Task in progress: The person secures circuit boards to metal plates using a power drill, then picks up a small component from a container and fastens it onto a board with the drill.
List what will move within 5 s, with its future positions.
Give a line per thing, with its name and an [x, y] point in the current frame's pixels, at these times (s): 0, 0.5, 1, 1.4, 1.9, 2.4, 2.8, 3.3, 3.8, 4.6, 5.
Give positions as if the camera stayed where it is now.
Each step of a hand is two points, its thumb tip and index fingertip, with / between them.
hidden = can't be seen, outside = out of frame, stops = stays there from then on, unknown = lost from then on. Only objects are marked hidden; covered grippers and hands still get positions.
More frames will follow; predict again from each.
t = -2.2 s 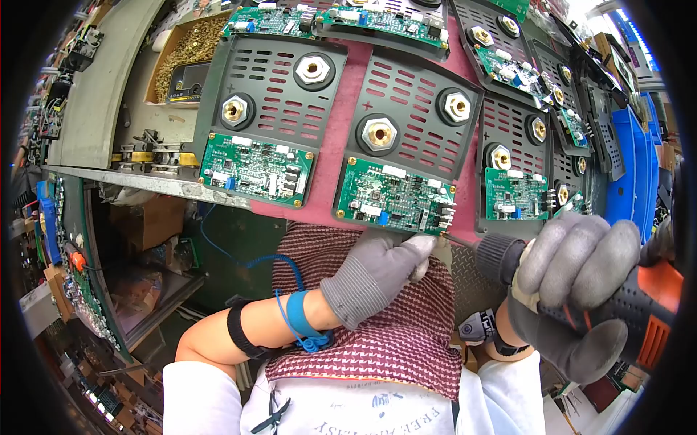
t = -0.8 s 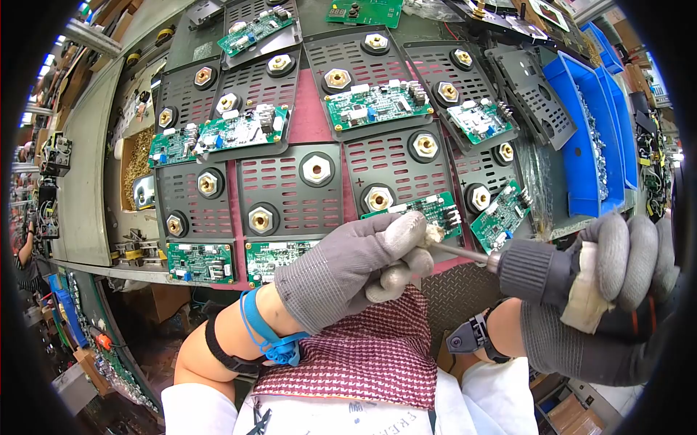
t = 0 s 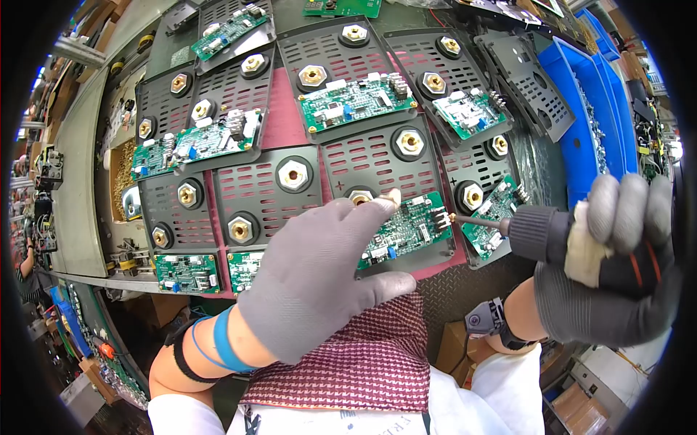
black and orange power drill: [594, 250] [574, 202] [557, 201] [541, 221] [565, 264] [558, 307] [552, 329] [576, 285] [559, 341] [546, 298] [544, 311]
green circuit board: [405, 228] [412, 248] [412, 242] [414, 241] [405, 243] [405, 243] [405, 243] [405, 243] [405, 243] [411, 244] [411, 244]
left hand: [405, 289]/[392, 210] [399, 286]/[392, 225] [401, 279]/[392, 218] [399, 277]/[392, 218] [400, 277]/[392, 217] [361, 247]/[383, 256] [342, 229]/[374, 283] [350, 240]/[390, 282] [387, 251]/[412, 312] [382, 280]/[383, 220] [384, 276]/[384, 219]
right hand: [659, 245]/[640, 206] [642, 181]/[620, 180] [628, 179]/[619, 118] [615, 185]/[588, 184] [638, 262]/[613, 244] [662, 304]/[643, 273] [554, 279]/[617, 224] [600, 252]/[600, 261] [602, 324]/[588, 310] [576, 311]/[560, 289] [552, 351]/[559, 306]

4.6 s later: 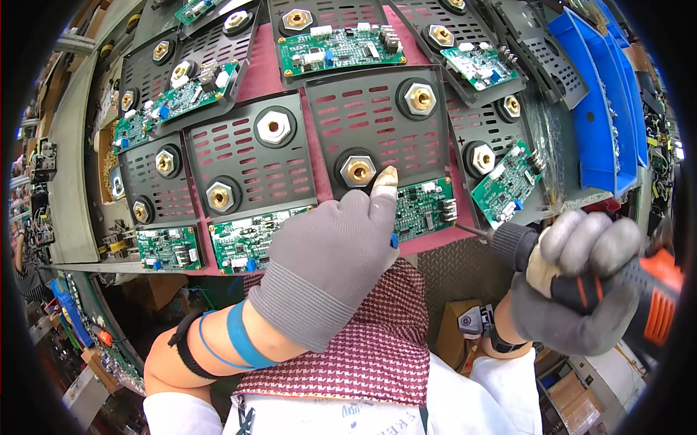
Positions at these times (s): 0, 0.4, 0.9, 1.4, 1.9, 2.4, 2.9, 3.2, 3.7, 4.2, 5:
black and orange power drill: [583, 281] [580, 297] [595, 266] [571, 340] outside [424, 214] [280, 228] [199, 267] [518, 360] [536, 362] [530, 364]
green circuit board: [414, 211] [414, 211] [395, 217] [395, 217] [395, 217] [384, 219] [394, 218] [390, 219] [395, 213] stops
left hand: [379, 254]/[380, 182] [382, 249]/[382, 180] [287, 208]/[322, 175] [218, 171]/[287, 247] [247, 189]/[325, 237] [370, 262]/[374, 280] [367, 250]/[381, 260] [367, 247]/[378, 263] [328, 305]/[365, 275] [306, 284]/[347, 290] [325, 267]/[367, 312]
right hand: [619, 298]/[597, 269] [588, 349]/[595, 292] unknown

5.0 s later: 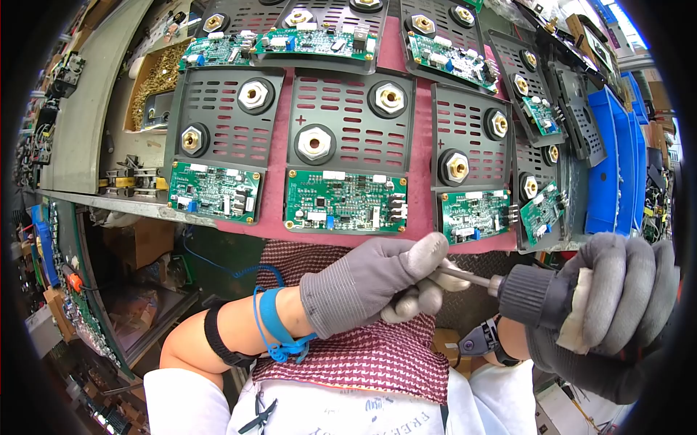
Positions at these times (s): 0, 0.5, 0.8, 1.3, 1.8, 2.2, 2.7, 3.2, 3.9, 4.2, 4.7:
black and orange power drill: [586, 311] [572, 266] [571, 265] [574, 278] [592, 265] [643, 279] [668, 245] [668, 231] [649, 231] [647, 224] [640, 220]
green circuit board: [542, 213] [542, 213] [542, 213] [542, 213] [542, 213] [542, 213] [542, 213] [542, 213] [553, 211] [548, 207] [548, 231]
left hand: [441, 234]/[446, 288] [441, 252]/[441, 256] [441, 251]/[443, 260] [440, 245]/[434, 263] [433, 255]/[434, 251] [525, 229]/[521, 236] [583, 180]/[561, 227] [595, 186]/[569, 218] [550, 242]/[554, 206] [541, 236]/[544, 187] [538, 251]/[542, 206]
right hand: [647, 326]/[638, 294] [647, 272]/[614, 259] [628, 298]/[601, 267] [570, 363]/[574, 308] [637, 332]/[625, 269] unknown

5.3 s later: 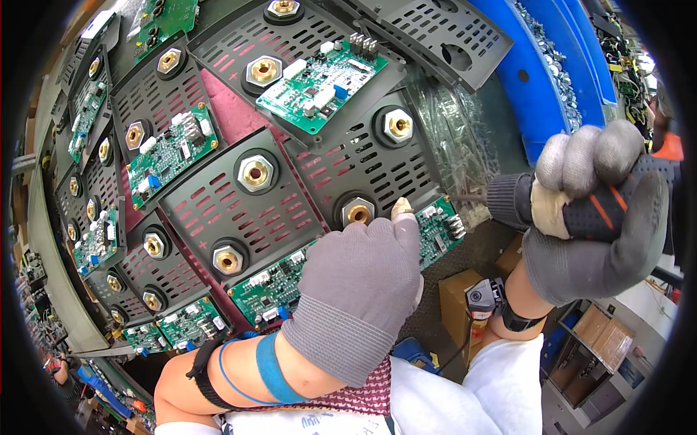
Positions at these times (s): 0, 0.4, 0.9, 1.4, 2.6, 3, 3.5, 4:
black and orange power drill: [577, 209] [565, 222] [568, 356] [543, 406] [559, 414] [605, 288] [568, 278] [559, 294]
green circuit board: [429, 235] [428, 231] [413, 243] [413, 243] [413, 243] [429, 238] [421, 232] [418, 233]
left hand: [400, 278]/[389, 216] [400, 276]/[394, 208] [347, 286]/[367, 242] [273, 294]/[318, 252] [299, 306]/[350, 328] [414, 300]/[413, 246] [408, 274]/[406, 243] [391, 261]/[403, 244]
right hand: [648, 186]/[629, 168] [630, 218]/[601, 214] unknown

